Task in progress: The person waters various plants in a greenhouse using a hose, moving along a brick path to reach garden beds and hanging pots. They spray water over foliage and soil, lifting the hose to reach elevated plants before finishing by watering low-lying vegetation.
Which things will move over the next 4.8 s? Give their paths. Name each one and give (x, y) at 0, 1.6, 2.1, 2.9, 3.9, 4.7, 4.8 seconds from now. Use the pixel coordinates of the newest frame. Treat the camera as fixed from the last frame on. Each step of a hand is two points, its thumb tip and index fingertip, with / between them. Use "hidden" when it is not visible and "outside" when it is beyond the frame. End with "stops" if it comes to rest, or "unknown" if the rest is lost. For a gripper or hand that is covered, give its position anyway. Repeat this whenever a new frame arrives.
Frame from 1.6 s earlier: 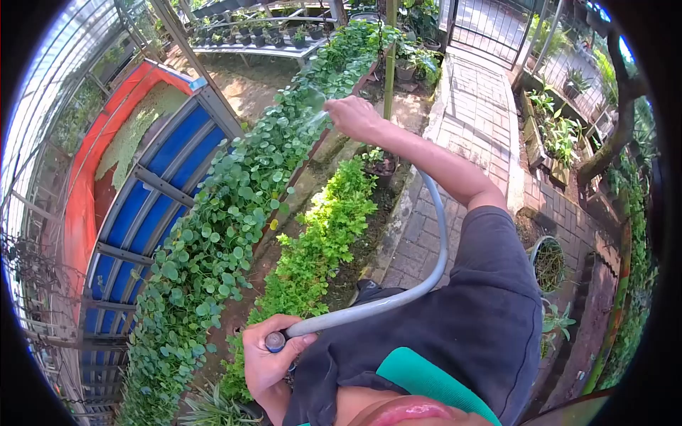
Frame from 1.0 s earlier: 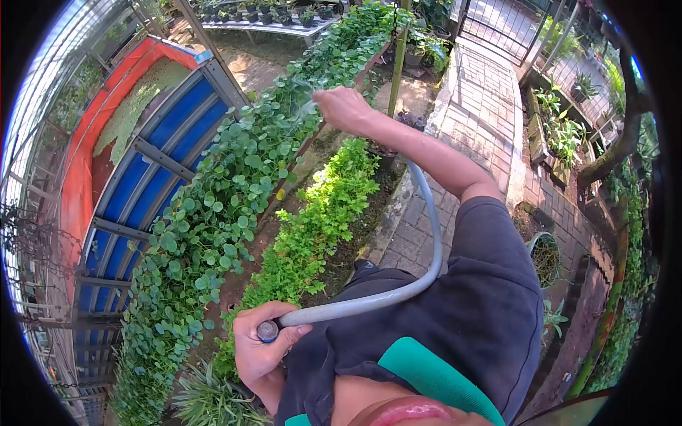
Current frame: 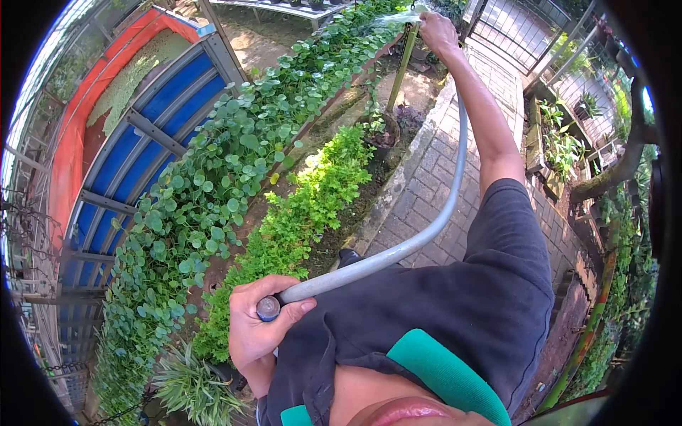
grey-blue garden hose: (423, 237) (362, 390) (428, 341) (483, 328) (448, 354) (449, 344) (447, 345)
blue-handled garden tool: (269, 309) (225, 402) (301, 408) (413, 363) (361, 409) (367, 409) (363, 416)
left hand: (315, 305)/(300, 288) (257, 406)/(248, 391) (335, 402)/(321, 387) (442, 358)/(432, 343) (391, 402)/(381, 388) (402, 398)/(384, 388) (397, 405)/(379, 395)
right hand: (423, 21)/(421, 16) (316, 141)/(316, 126) (393, 196)/(386, 191) (481, 199)/(477, 195) (439, 225)/(438, 226) (356, 300)/(353, 301) (347, 309)/(344, 309)

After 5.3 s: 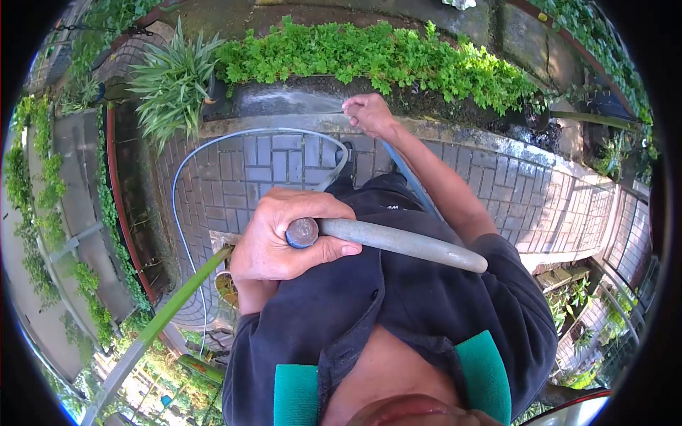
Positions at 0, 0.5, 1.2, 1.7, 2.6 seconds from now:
grey-blue garden hose: (442, 252) (394, 185) (297, 248) (228, 266) (257, 203)
blue-handled garden tool: (303, 233) (179, 191) (129, 218) (141, 260) (172, 278)
left hand: (358, 254)/(351, 231) (214, 187)/(221, 172) (126, 197)/(133, 183) (138, 247)/(140, 232) (172, 263)/(176, 250)
right hand: (349, 110)/(343, 108) (411, 76)/(409, 72) (519, 27)/outside unknown

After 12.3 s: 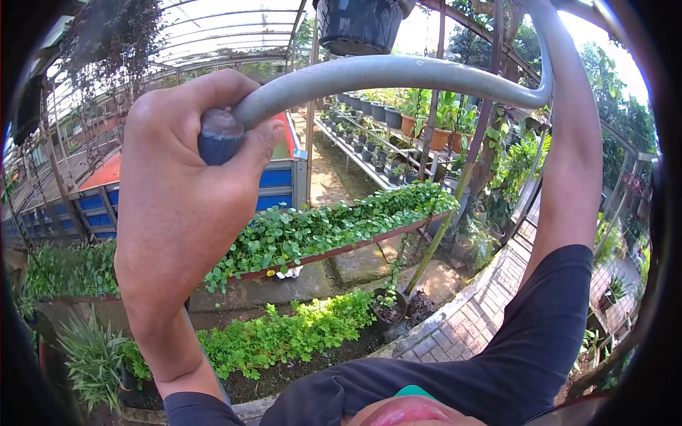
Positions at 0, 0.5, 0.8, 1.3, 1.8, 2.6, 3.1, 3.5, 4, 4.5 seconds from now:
grey-blue garden hose: (458, 77) (461, 68) (462, 60) (463, 65) (464, 63) (473, 84) (468, 102) (431, 250) (369, 371) (405, 362)
blue-handled garden tool: (220, 138) (231, 156) (229, 144) (235, 128) (227, 66) (251, 89) (255, 124) (236, 264) (239, 362) (285, 371)
left hand: (281, 125)/(265, 120) (281, 149)/(260, 124) (270, 143)/(253, 128) (253, 122)/(240, 109) (248, 74)/(236, 77) (261, 92)/(249, 84) (265, 118)/(254, 116) unknown

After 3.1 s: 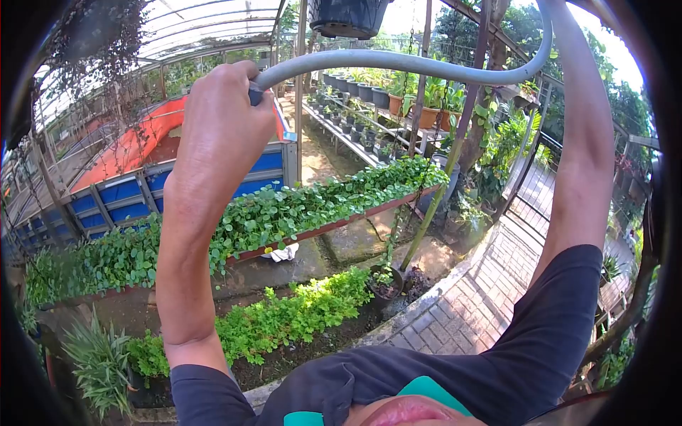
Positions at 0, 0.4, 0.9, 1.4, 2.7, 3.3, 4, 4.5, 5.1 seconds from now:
grey-blue garden hose: (453, 72) (425, 211) (373, 339) (407, 328) (452, 384) outside outside (472, 378) (510, 331)
blue-handled garden tool: (255, 95) (239, 230) (245, 338) (291, 343) (429, 388) outside outside (516, 399) (549, 343)

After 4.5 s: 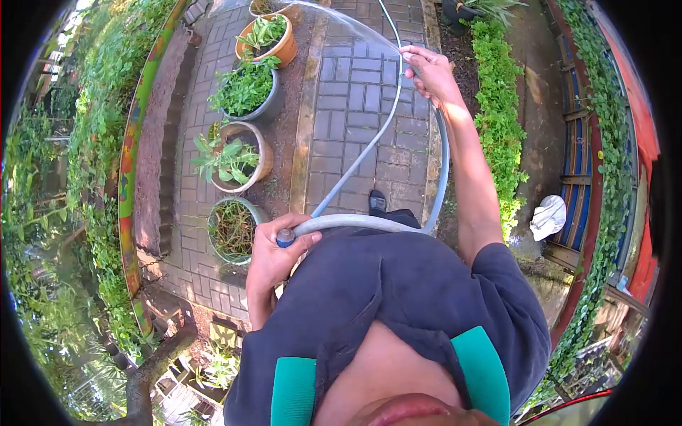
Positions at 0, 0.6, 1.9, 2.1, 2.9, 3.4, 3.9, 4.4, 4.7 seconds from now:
grey-blue garden hose: (394, 227) (339, 337) (297, 423) (285, 425) outside outside outside outside outside
blue-handled garden tool: (286, 237) (263, 348) (256, 425) outside outside outside outside outside outside
left hand: (318, 239)/(315, 226) (282, 347)/(281, 339) outside/(266, 423) outside outside outside outside stops
right hand: (408, 57)/(401, 53) (397, 231)/(396, 223) (340, 385)/(341, 381) (324, 386)/(325, 382) (337, 413)/(337, 410) (338, 414)/(337, 412) (377, 422)/(378, 419) (322, 414)/(321, 411) (347, 409)/(347, 406)

